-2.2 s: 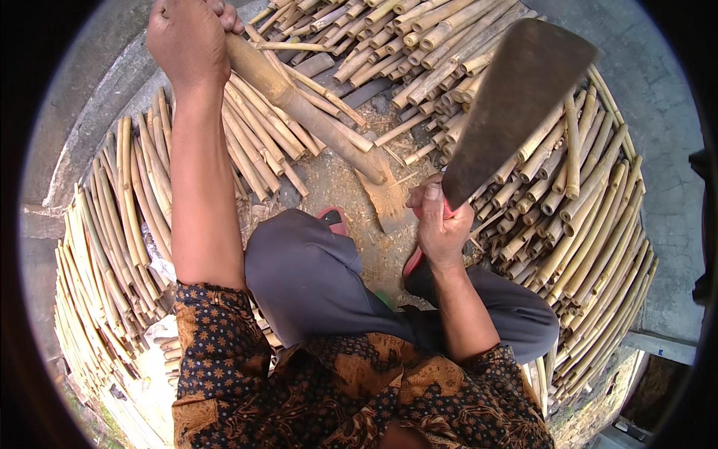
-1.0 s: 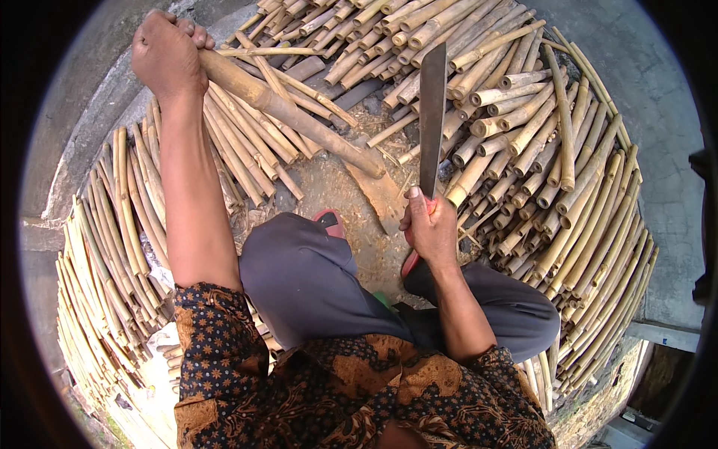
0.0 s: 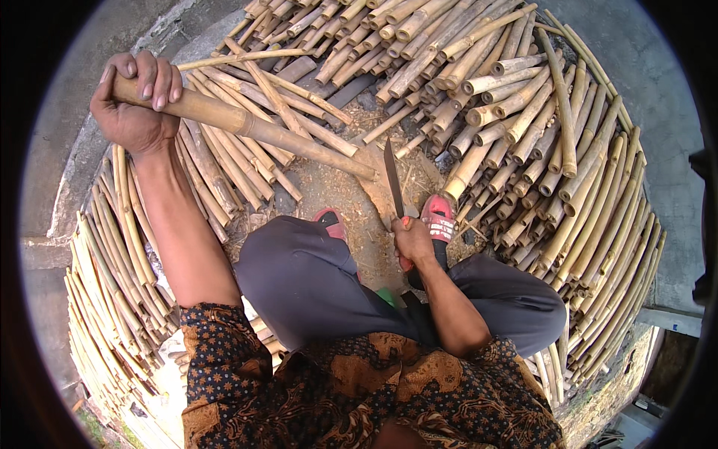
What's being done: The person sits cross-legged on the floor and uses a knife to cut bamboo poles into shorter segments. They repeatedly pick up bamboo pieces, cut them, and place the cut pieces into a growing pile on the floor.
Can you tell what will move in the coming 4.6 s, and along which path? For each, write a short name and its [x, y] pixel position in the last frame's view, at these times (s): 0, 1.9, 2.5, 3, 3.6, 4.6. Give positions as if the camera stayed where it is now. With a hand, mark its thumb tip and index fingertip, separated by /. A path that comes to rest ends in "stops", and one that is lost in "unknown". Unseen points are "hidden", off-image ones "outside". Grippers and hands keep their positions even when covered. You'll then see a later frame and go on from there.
machete with red-orange handle: [396, 196] [362, 121] [380, 112] [415, 97] [357, 85] [380, 89]
gray-brown bamboo pole: [252, 126] [320, 114] [310, 128] [298, 136] [306, 139] [300, 158]
left hand: [111, 76]/[132, 78] [128, 23]/[215, 38] [135, 32]/[237, 35] [112, 65]/[190, 74] [102, 87]/[171, 75] [79, 129]/[165, 105]
right hand: [394, 221]/[398, 235] [368, 208]/[368, 210] [377, 211]/[374, 227] [392, 201]/[387, 217] [359, 211]/[368, 204] [355, 215]/[366, 220]

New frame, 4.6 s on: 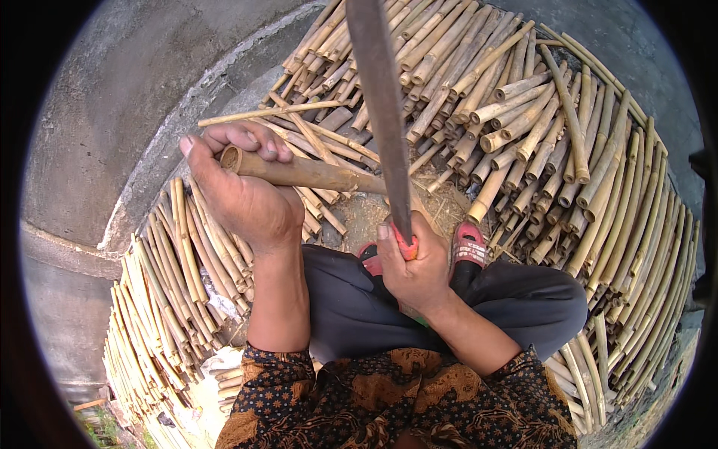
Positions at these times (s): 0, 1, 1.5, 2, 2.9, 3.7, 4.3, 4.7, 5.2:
machete with red-orange handle: [387, 129] [361, 170] [368, 171] [340, 158] [348, 168] [377, 180] [420, 224] [418, 224] [426, 225]
gray-brown bamboo pole: [325, 176] [322, 193] [328, 199] [336, 201] [337, 202] [338, 196] [310, 144] [185, 195] [270, 399]
left hand: [181, 147]/[241, 142] [162, 171]/[234, 172] [154, 190]/[230, 195] [150, 204]/[233, 208] [164, 187]/[231, 226] [157, 162]/[221, 225] [301, 113]/[294, 103] [150, 133]/[168, 136] [302, 387]/[295, 380]
right hand: [376, 227]/[387, 233] [372, 227]/[383, 239] [378, 230]/[389, 238] [369, 239]/[380, 243] [369, 238]/[379, 246] [382, 232]/[391, 242] [417, 253]/[423, 256] [420, 259]/[427, 259] [426, 257]/[435, 257]

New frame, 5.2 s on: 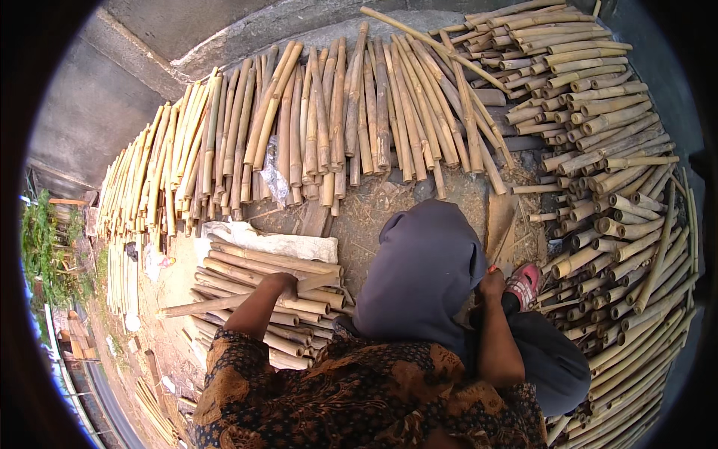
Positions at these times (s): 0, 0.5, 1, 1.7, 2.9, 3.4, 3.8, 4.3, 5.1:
machete with red-orange handle: [501, 241] [503, 231] [497, 233] [488, 236] [506, 226] [531, 173] [534, 136] [524, 197] [485, 142]
gray-brown bamboo pole: [256, 297] [266, 315] [253, 308] hidden hidden hidden hidden hidden hidden
greenish-tan bamboo pole: hidden hidden hidden [564, 80] [459, 27] [536, 150] [575, 183] [559, 200] [569, 225]
left hand: [295, 304]/[292, 294] [283, 330]/[282, 313] [273, 322]/[267, 304] [524, 89]/[514, 81] outside [511, 20]/[496, 17] [562, 56]/[549, 68] [524, 64]/[541, 84] [548, 164]/[549, 234]
right hand: [484, 267]/[488, 272] [476, 265]/[480, 272] [476, 264]/[482, 268] [472, 268]/[478, 272] [489, 252]/[490, 258] [511, 229]/[512, 228] [514, 233]/[520, 230] [508, 233]/[506, 245] [481, 245]/[487, 241]

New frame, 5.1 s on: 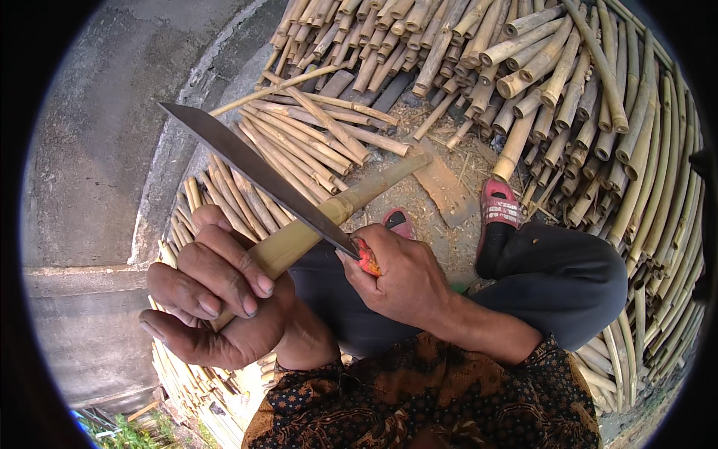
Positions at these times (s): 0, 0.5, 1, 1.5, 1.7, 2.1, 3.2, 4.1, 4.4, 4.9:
machete with red-orange handle: [275, 185] [306, 151] [312, 134] [355, 138] [317, 124] [306, 132] [303, 151] [294, 164] [310, 161] [451, 184]
greenish-tan bamboo pole: [320, 220] [317, 220] [318, 222] [317, 215] [323, 222] [327, 217] [309, 222] [319, 205] [314, 209] [287, 147]
left hand: [143, 319]/[210, 316] [142, 345]/[226, 319] [137, 308]/[203, 302] [131, 292]/[210, 297] [133, 308]/[207, 297] [111, 283]/[188, 291] [115, 248]/[176, 248] [112, 244]/[171, 230] [112, 234]/[168, 239] [143, 160]/[177, 117]
right hand: [347, 259]/[360, 244] [366, 241]/[380, 231] [372, 233]/[383, 225] [388, 220]/[402, 216] [390, 222]/[401, 221] [385, 240]/[398, 230] [378, 251]/[393, 233] [375, 243]/[390, 233] [372, 241]/[386, 233] [452, 215]/[461, 217]

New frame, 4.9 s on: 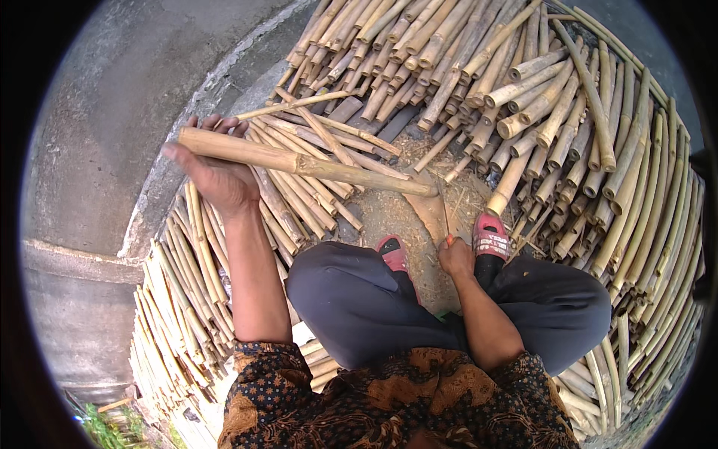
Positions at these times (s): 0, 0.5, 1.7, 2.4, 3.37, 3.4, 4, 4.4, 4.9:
machete with red-orange handle: [445, 216] [449, 212] [448, 211] [444, 224] [443, 220] [443, 218] [439, 211] [441, 205] [414, 160]
greenish-tan bamboo pole: [303, 165] [166, 230] [289, 379] hidden hidden hidden hidden hidden hidden
thick pale yellow bamboo pole: hidden hidden [383, 14] [383, 14] [390, 4] [388, 6] [345, 55] [295, 127] [315, 145]
left hand: [166, 154]/[201, 118] [124, 154]/[141, 134] [315, 386]/[307, 375] [353, 56]/[354, 64] [372, 44]/[367, 48] [365, 45]/[366, 52] [374, 118]/[367, 117] [299, 109]/[290, 109] [188, 107]/[197, 90]
right hand: [445, 245]/[452, 247] [446, 243]/[453, 247] [443, 244]/[450, 248] [430, 253]/[440, 260] [430, 247]/[438, 256] [430, 245]/[437, 255] [426, 236]/[429, 245] [431, 230]/[431, 248] [421, 220]/[425, 215]

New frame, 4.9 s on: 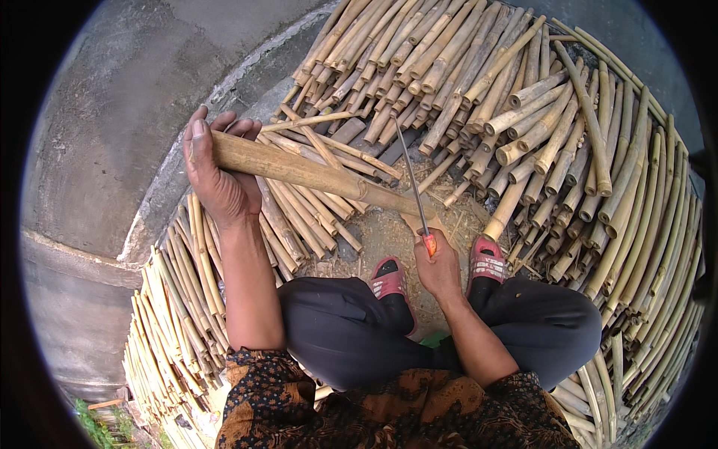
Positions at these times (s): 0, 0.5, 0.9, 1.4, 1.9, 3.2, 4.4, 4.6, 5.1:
machete with red-orange handle: [414, 185] [368, 186] [370, 188] [389, 198] [403, 211] [340, 202] [390, 208] [343, 207] [392, 209]
thick pale yellow bamboo pole: [320, 177] [348, 186] [350, 192] [345, 202] [356, 215] [351, 221] [343, 221] [340, 227] [344, 226]
left hand: [197, 129]/[206, 111] [194, 182]/[211, 162] [195, 192]/[212, 171] [203, 184]/[205, 174] [203, 169]/[196, 168] [161, 225]/[195, 216] [150, 234]/[194, 217] [147, 234]/[195, 221] [149, 221]/[188, 212]
right hand: [420, 244]/[423, 239] [387, 245]/[399, 245] [387, 245]/[399, 242] [402, 251]/[413, 251] [414, 260]/[422, 257] [377, 263]/[387, 262] [391, 257]/[402, 260] [379, 269]/[390, 266] [395, 261]/[406, 263]

